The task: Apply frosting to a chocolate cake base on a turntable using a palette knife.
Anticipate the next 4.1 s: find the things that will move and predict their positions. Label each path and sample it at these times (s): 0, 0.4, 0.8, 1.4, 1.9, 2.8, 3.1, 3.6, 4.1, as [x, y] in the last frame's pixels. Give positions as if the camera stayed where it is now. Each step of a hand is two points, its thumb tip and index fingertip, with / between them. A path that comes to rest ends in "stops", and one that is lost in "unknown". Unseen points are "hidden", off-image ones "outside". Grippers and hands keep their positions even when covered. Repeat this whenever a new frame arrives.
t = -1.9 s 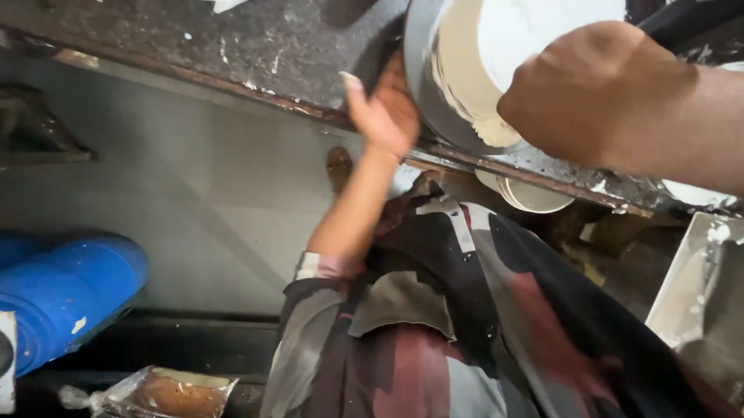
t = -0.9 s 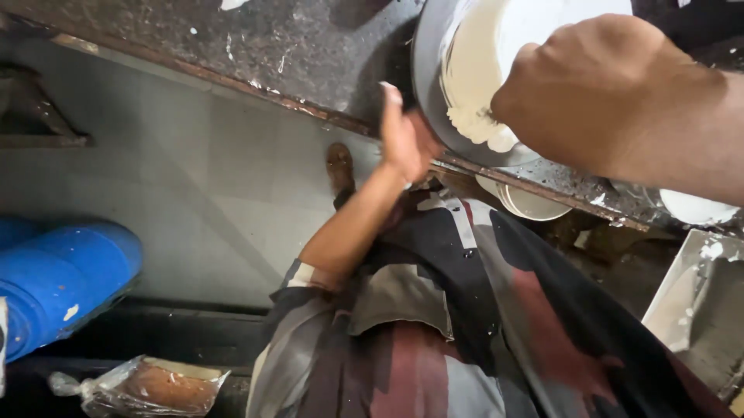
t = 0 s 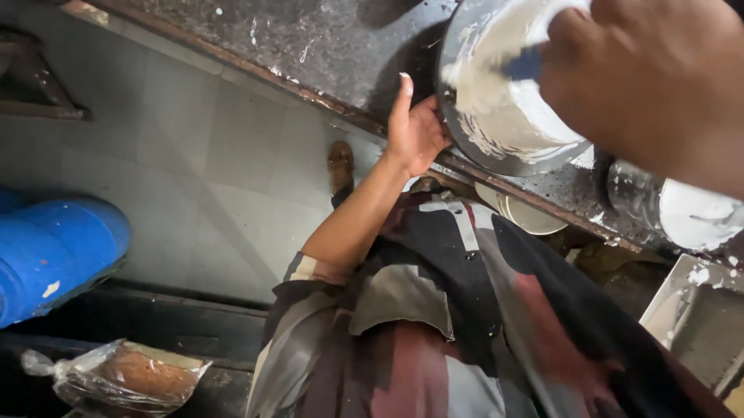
black-handled palette knife: [511, 66] [512, 75] [510, 73] [523, 45] [525, 49] [512, 91] [518, 59] [513, 73] [510, 90]
left hand: [401, 76]/[464, 89] [405, 79]/[471, 98] [403, 88]/[469, 107] [410, 85]/[465, 115] [404, 82]/[460, 109] [412, 83]/[459, 110] [408, 81]/[459, 105] [418, 96]/[467, 122] [418, 93]/[468, 117]
right hand: [579, 74]/[578, 64] [568, 107]/[523, 90] [564, 86]/[558, 77] [574, 83]/[563, 71] [563, 94]/[558, 81] [561, 103]/[561, 100] [546, 98]/[558, 92] [555, 100]/[559, 96] [567, 105]/[569, 101]

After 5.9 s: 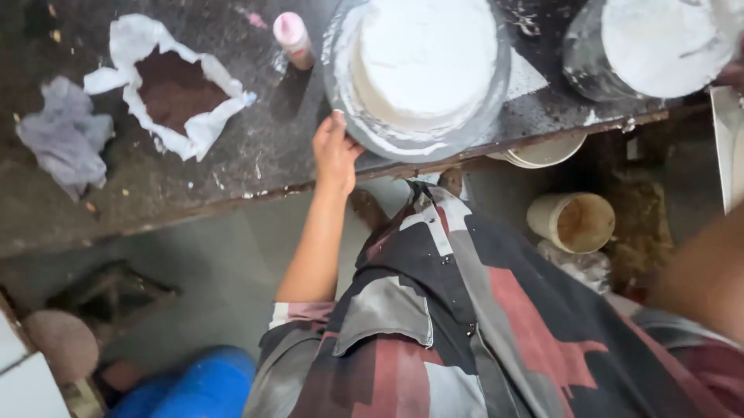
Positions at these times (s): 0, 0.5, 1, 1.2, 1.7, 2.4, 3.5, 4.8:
round metal cake turntable: [416, 75] [392, 67] [375, 68] [379, 68] [379, 58] [374, 63] [376, 58] [395, 61]
white frosted cake: [423, 58] [391, 51] [371, 54] [374, 54] [378, 47] [368, 52] [384, 38] [404, 46]
black-handled palette knife: hidden [684, 143] [563, 115] [509, 36] [482, 52] [576, 96] [489, 85] [445, 127]
left hand: [337, 114]/[352, 111] [312, 104]/[328, 97] [281, 27]/[298, 30] [292, 22]/[286, 25] [393, 157]/[388, 146] [343, 133]/[346, 135] [317, 112]/[319, 104] [345, 122]/[345, 114]
right hand: [698, 86]/[694, 74] [687, 165]/[675, 164] [573, 150]/[585, 112] [517, 61]/[523, 15] [493, 77]/[494, 36] [595, 130]/[590, 101] [491, 98]/[501, 62] [442, 129]/[441, 104]

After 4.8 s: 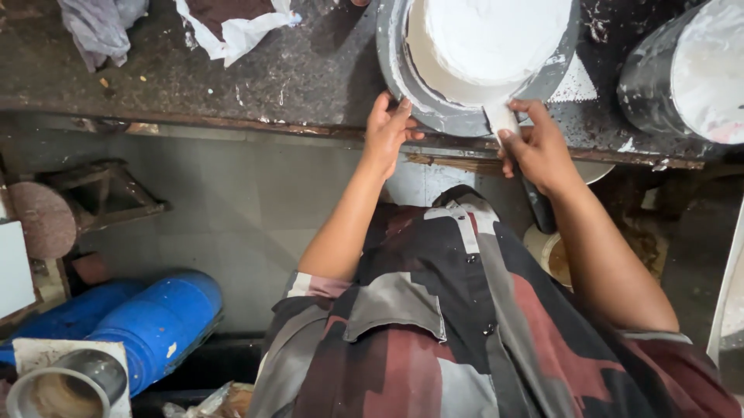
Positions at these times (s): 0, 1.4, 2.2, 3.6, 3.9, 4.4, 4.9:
round metal cake turntable: [477, 49] [479, 54] [473, 50] [467, 43] [463, 44] [450, 43] [466, 34]
white frosted cake: [491, 35] [512, 34] [499, 31] [481, 31] [477, 33] [458, 35] [448, 21]
black-handled palette knife: [507, 130] [535, 119] [526, 129] [510, 115] [533, 136] [603, 112] hidden
left hand: [407, 99]/[407, 91] [415, 118]/[407, 95] [420, 125]/[409, 101] [404, 104]/[400, 94] [404, 106]/[401, 99] [362, 77]/[353, 61] [442, 130]/[447, 121]
right hand: [504, 131]/[510, 105] [524, 120]/[542, 98] [524, 143]/[536, 120] [502, 115]/[511, 89] [539, 154]/[548, 129] [618, 167]/[625, 127] [465, 62]/[468, 59]

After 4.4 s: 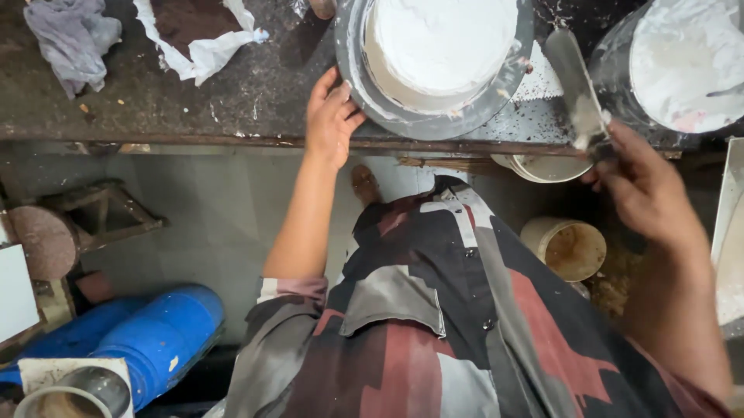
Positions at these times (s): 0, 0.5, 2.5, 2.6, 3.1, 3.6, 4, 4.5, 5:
round metal cake turntable: [434, 51] [450, 41] [470, 89] [460, 84] [430, 65] [430, 65] [440, 61] [448, 79] [416, 61]
white frosted cake: [442, 42] [432, 28] [488, 81] [472, 73] [413, 53] [413, 53] [436, 49] [451, 65] [411, 47]
black-handled palette knife: [586, 114] hidden hidden outside outside outside stops
white triangular serrated scraper: [538, 77] [538, 77] [538, 77] [538, 77] [538, 77] [538, 77] [542, 98] [601, 126] [594, 104]
left hand: [346, 88]/[337, 72] [428, 137]/[433, 127] [385, 102]/[392, 94] [381, 105]/[376, 93] [595, 143]/[587, 124] [485, 153]/[475, 140] [412, 153]/[410, 149] [360, 128]/[332, 111] [330, 27]/[336, 27]
right hand: [601, 169]/[606, 129] [434, 74]/[436, 70] unknown

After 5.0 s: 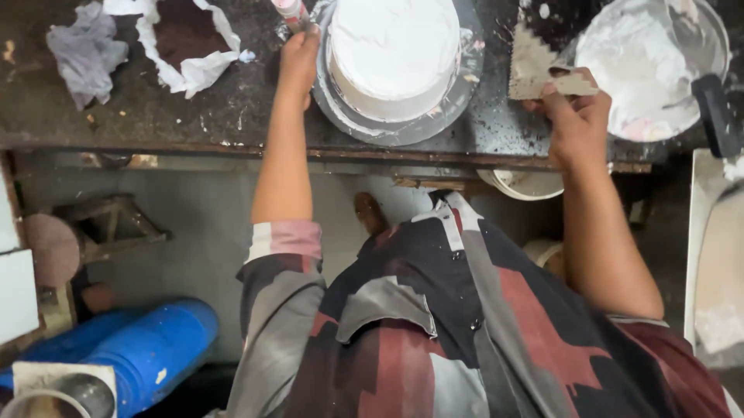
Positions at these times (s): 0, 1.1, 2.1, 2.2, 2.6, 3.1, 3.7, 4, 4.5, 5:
round metal cake turntable: [395, 60] [417, 59] [409, 59] [408, 63] [410, 63] [408, 67] [405, 64] [403, 56] [412, 68] [411, 67]
white frosted cake: [392, 49] [412, 47] [407, 50] [408, 54] [406, 53] [406, 56] [404, 55] [402, 47] [411, 59] [407, 63]
white triangular serrated scraper: [542, 70] [492, 72] [480, 81] [481, 82] [475, 85] [475, 86] [636, 115] [589, 134] [482, 75] [467, 93]
left hand: [314, 31]/[321, 33] [367, 119]/[361, 125] [422, 156]/[420, 150] [391, 141]/[387, 134] [372, 128]/[374, 128] [398, 142]/[402, 142] [335, 122]/[354, 118] [328, 95]/[337, 94] [369, 120]/[371, 126] [294, 66]/[292, 66]
right hand: [547, 87]/[552, 75] [489, 100]/[488, 89] [473, 114]/[475, 94] [474, 112]/[476, 93] [468, 121]/[469, 101] [470, 118]/[470, 101] [629, 162]/[633, 122] [597, 176]/[601, 140] [492, 102]/[489, 87] [465, 132]/[470, 108]

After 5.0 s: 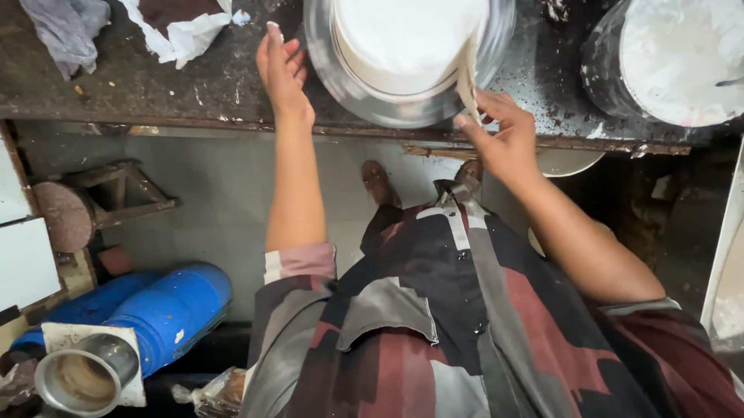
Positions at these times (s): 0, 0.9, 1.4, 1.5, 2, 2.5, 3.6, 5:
white frosted cake: [407, 30] [407, 30] [408, 31] [405, 32] [396, 38] [399, 28] [414, 30] [422, 28]
white triangular serrated scraper: [467, 74] [471, 91] [465, 94] [462, 94] [448, 119] [642, 109] [488, 68] [489, 77]
left hand: [275, 37]/[278, 34] [356, 108]/[353, 97] [369, 115]/[382, 110] [414, 142]/[420, 141] [397, 159]/[390, 133] [324, 84]/[341, 78] [380, 120]/[379, 117] [405, 140]/[407, 133]
right hand: [463, 120]/[470, 92] [467, 125]/[471, 102] [462, 131]/[468, 110] [461, 133]/[467, 111] [470, 149]/[467, 125] [653, 156]/[648, 134] [493, 101]/[493, 82] [480, 117]/[484, 96]

